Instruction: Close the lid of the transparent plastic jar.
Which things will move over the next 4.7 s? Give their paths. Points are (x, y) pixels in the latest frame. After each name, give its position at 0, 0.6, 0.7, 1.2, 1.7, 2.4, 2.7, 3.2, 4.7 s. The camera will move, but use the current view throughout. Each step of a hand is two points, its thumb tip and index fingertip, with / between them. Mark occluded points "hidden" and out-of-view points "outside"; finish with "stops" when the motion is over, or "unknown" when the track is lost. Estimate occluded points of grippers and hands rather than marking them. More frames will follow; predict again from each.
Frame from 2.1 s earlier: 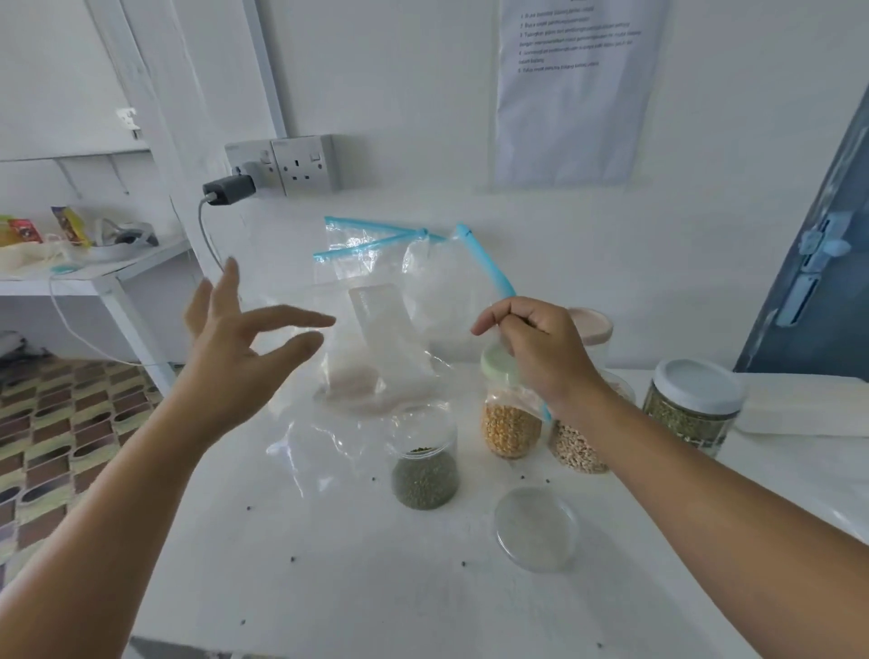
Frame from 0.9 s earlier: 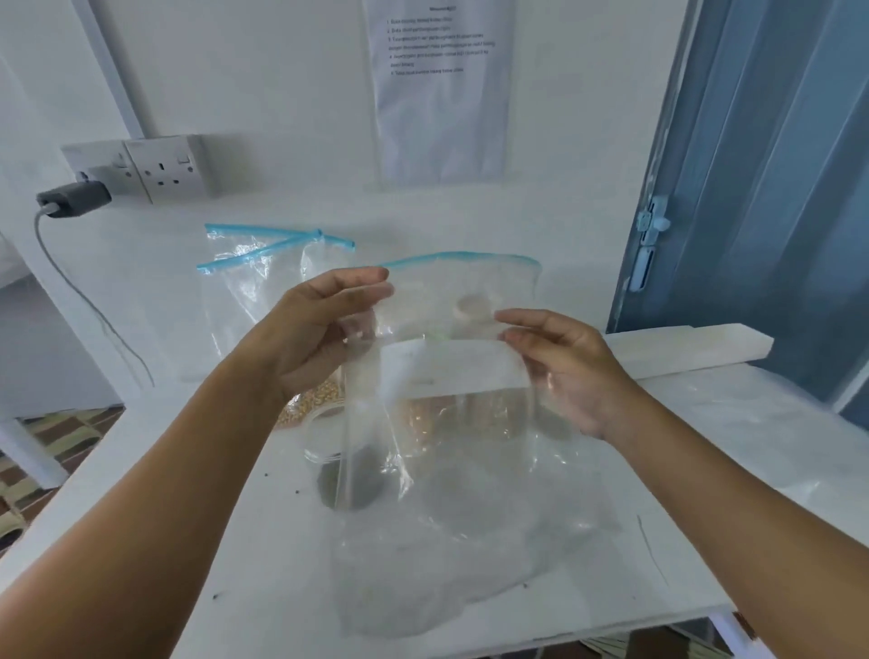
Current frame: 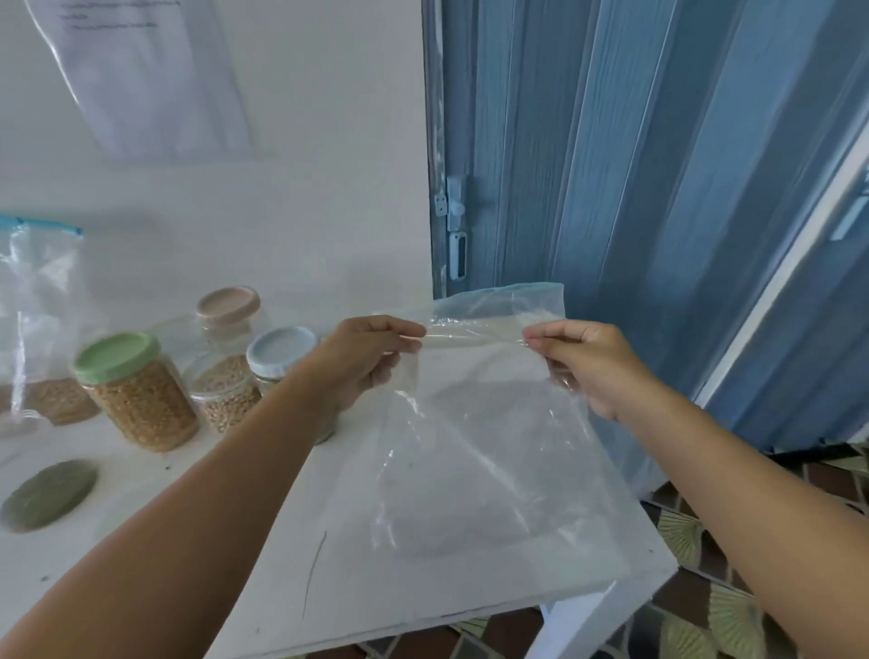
empty clear zip bag with blue seal: (489, 428) (536, 452) (539, 456) (481, 449) (491, 435) (491, 443) (495, 451) (502, 460) (477, 432)
long white cardboard box: (473, 345) (473, 345) (473, 345) (473, 345) (473, 345) (470, 341) (469, 341) (469, 342) (444, 344)
left hand: (412, 351)/(421, 338) (457, 399)/(464, 389) (467, 403)/(470, 395) (433, 409)/(432, 397) (439, 380)/(430, 377) (432, 352)/(437, 336) (440, 345)/(440, 319) (462, 336)/(459, 318) (441, 354)/(450, 324)
right hand: (529, 344)/(525, 338) (551, 361)/(550, 360) (554, 369)/(550, 368) (520, 395)/(512, 392) (549, 368)/(524, 366) (484, 418)/(471, 394) (482, 422)/(468, 389) (483, 433)/(480, 374) (468, 394)/(486, 380)

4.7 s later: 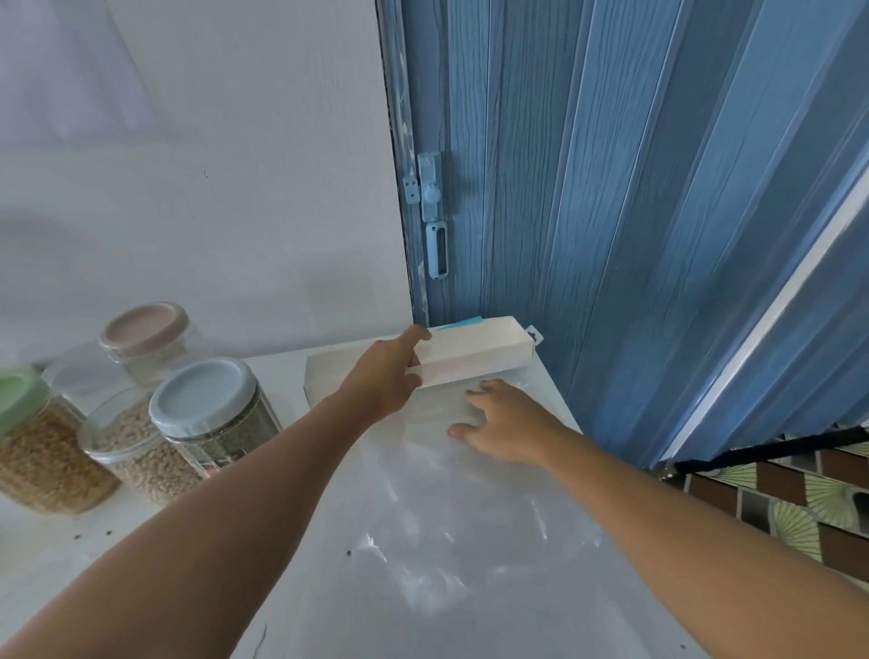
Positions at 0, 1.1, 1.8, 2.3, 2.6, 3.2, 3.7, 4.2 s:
empty clear zip bag with blue seal: (462, 469) (453, 466) (435, 459) stops
clear round plastic lid: (38, 616) (38, 616) (38, 616) (38, 616) (38, 616) (8, 608) outside outside
left hand: (416, 376)/(426, 338) (466, 543)/(431, 436) (421, 491)/(403, 424) outside outside outside outside outside
right hand: (449, 428)/(472, 404) (470, 500)/(483, 432) (468, 500)/(477, 418) (66, 625)/(93, 505) outside outside outside outside

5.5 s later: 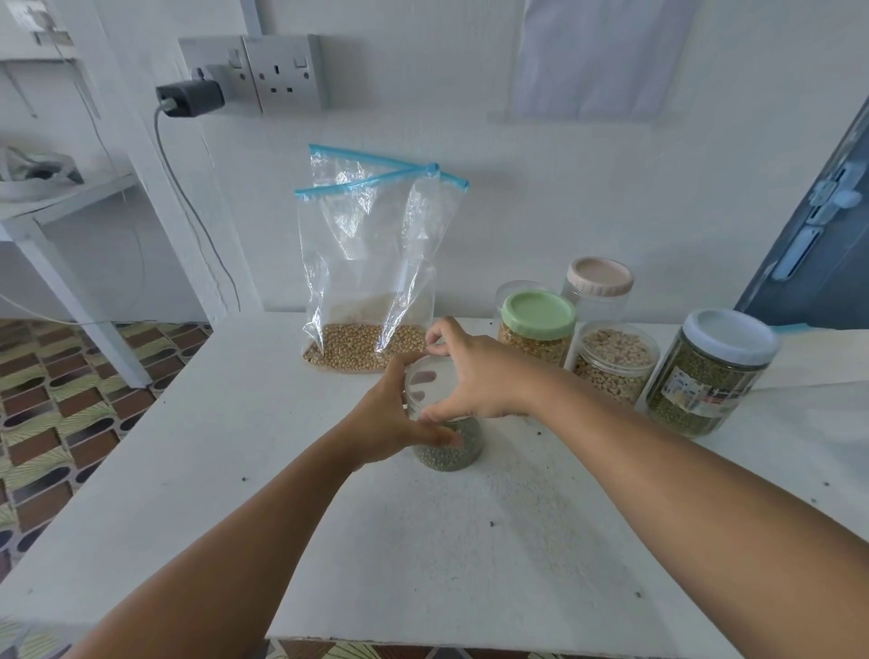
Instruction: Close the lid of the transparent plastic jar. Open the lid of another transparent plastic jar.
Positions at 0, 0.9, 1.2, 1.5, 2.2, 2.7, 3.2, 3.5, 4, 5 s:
clear plastic jar with green grain: (445, 419) (447, 419) (447, 418) (447, 418) (447, 418) (448, 419) (449, 422) (486, 446) (619, 469) (675, 455)
clear round plastic lid: (440, 385) (443, 386) (443, 385) (447, 386) (447, 386) (448, 387) (448, 390) (491, 412) (639, 435) (693, 421)
left hand: (457, 442)/(431, 357) (461, 447)/(425, 356) (462, 450)/(421, 355) (462, 450)/(422, 352) (462, 449)/(420, 352) (459, 446)/(419, 352) (462, 452)/(431, 360) (500, 478)/(468, 380) (649, 508)/(606, 398) (729, 469)/(706, 411)
right hand: (420, 421)/(429, 344) (417, 421)/(459, 336) (425, 417)/(468, 341) (443, 432)/(437, 377) (434, 400)/(455, 347) (448, 419)/(440, 375) (444, 421)/(446, 378) (487, 451)/(486, 401) (645, 479)/(638, 425) (727, 396)/(709, 365)

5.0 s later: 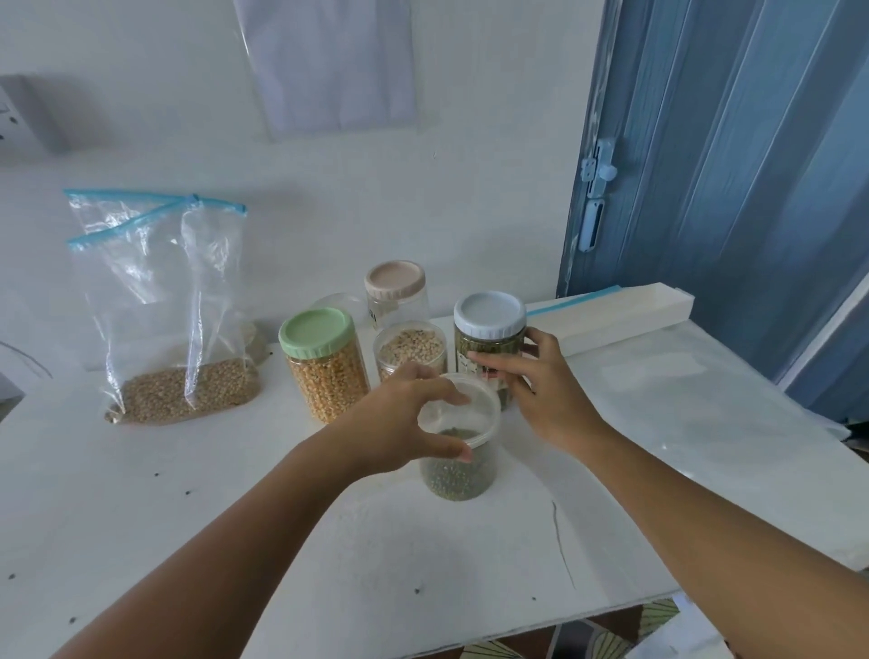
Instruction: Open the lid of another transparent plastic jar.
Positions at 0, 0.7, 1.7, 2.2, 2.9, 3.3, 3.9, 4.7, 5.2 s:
clear plastic jar with green grain: (458, 443) (486, 413) (494, 373) (480, 367) stops
clear round plastic lid: (459, 409) (487, 381) (495, 343) (481, 340) stops
labelled jar of green beans with pale blue lid: (490, 347) (478, 304) (477, 288) stops
empty clear plastic jar: (339, 319) (339, 319) (339, 319) (339, 319) hidden hidden hidden (335, 314) (309, 256)
clear round plastic lid: (335, 306) (335, 306) (335, 306) (335, 306) hidden hidden hidden (332, 299) (297, 222)
left hand: (472, 452)/(467, 398) (504, 421)/(496, 375) (497, 371)/(504, 331) (484, 356)/(480, 297) (411, 295)/(388, 250) (401, 296)/(374, 248) (388, 292)/(367, 255) (358, 321)/(331, 288) (316, 229)/(277, 194)
right hand: (504, 376)/(474, 352) (493, 330)/(459, 305) (509, 374)/(505, 316) (496, 338)/(497, 297) (402, 305)/(420, 261) (402, 305)/(411, 265) (402, 299)/(397, 276) (401, 296)/(397, 275) (306, 284)/(334, 221)

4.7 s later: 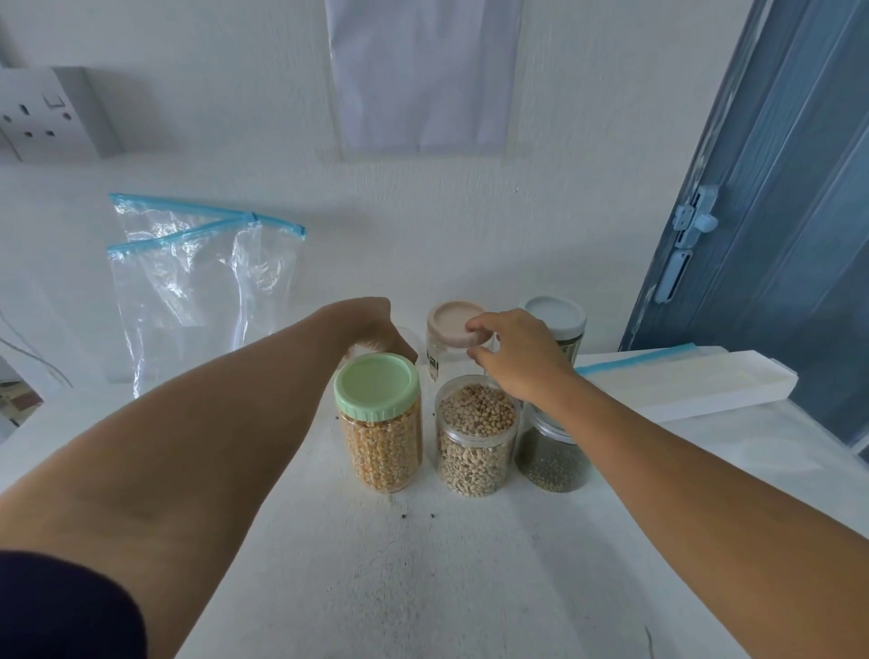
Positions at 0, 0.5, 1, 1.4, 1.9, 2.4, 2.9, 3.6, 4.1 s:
empty clear plastic jar: (384, 351) (369, 292) (280, 319) (211, 422) (230, 503) (248, 506) (249, 508) (257, 505) (266, 504)
clear round plastic lid: (384, 336) (360, 254) (249, 276) (175, 396) (214, 477) (229, 478) (234, 476) (253, 466) (257, 484)
left hand: (417, 369)/(385, 323) (392, 269)/(346, 221) (283, 351)/(238, 214) (189, 481)/(178, 365) (222, 560)/(229, 432) (248, 565)/(246, 431) (250, 557)/(254, 431) (271, 553)/(266, 428) (268, 566)/(271, 433)
right hand: (470, 347)/(466, 321) (376, 334)/(410, 258) (276, 371)/(326, 271) (190, 479)/(247, 368) (176, 533)/(273, 421) (182, 518)/(266, 425) (192, 518)/(267, 418) (202, 517)/(277, 419) (241, 563)/(249, 424)

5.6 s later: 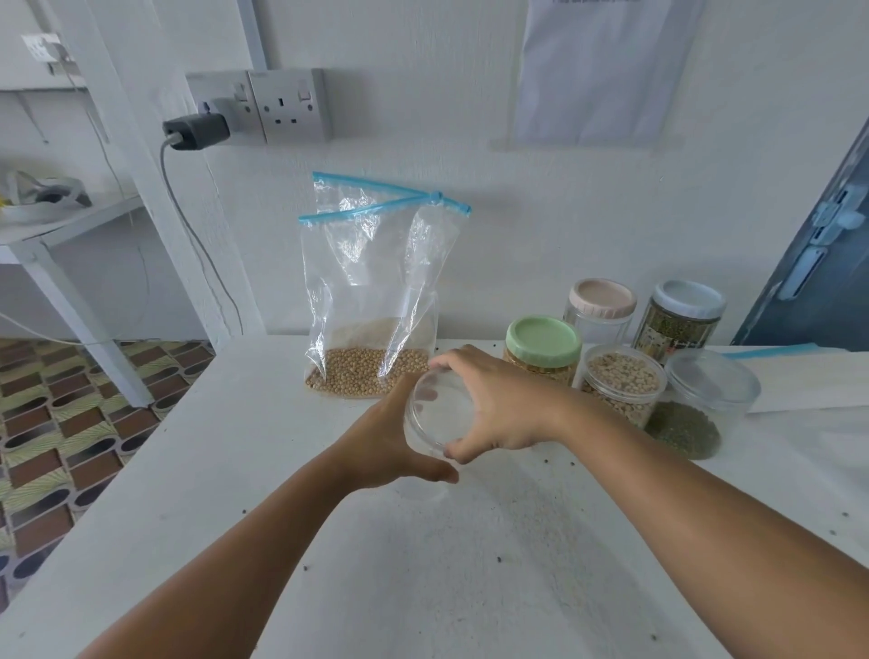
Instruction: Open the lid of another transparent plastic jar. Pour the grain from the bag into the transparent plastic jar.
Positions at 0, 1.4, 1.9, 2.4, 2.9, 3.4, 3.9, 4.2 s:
clear round plastic lid: (444, 408) (509, 481) stops
left hand: (461, 475)/(441, 372) (456, 472)/(427, 388) (409, 332)/(364, 298) (399, 239)/(396, 243) (421, 224)/(410, 234) (412, 220)/(402, 214) (418, 224)/(418, 192) (411, 228)/(408, 194)
right hand: (444, 454)/(433, 356) (495, 501)/(520, 424) (467, 335)/(462, 321) (427, 247)/(415, 235) (431, 272)/(413, 270) (437, 242)/(424, 232) (439, 247)/(423, 236) (430, 243)/(412, 226)

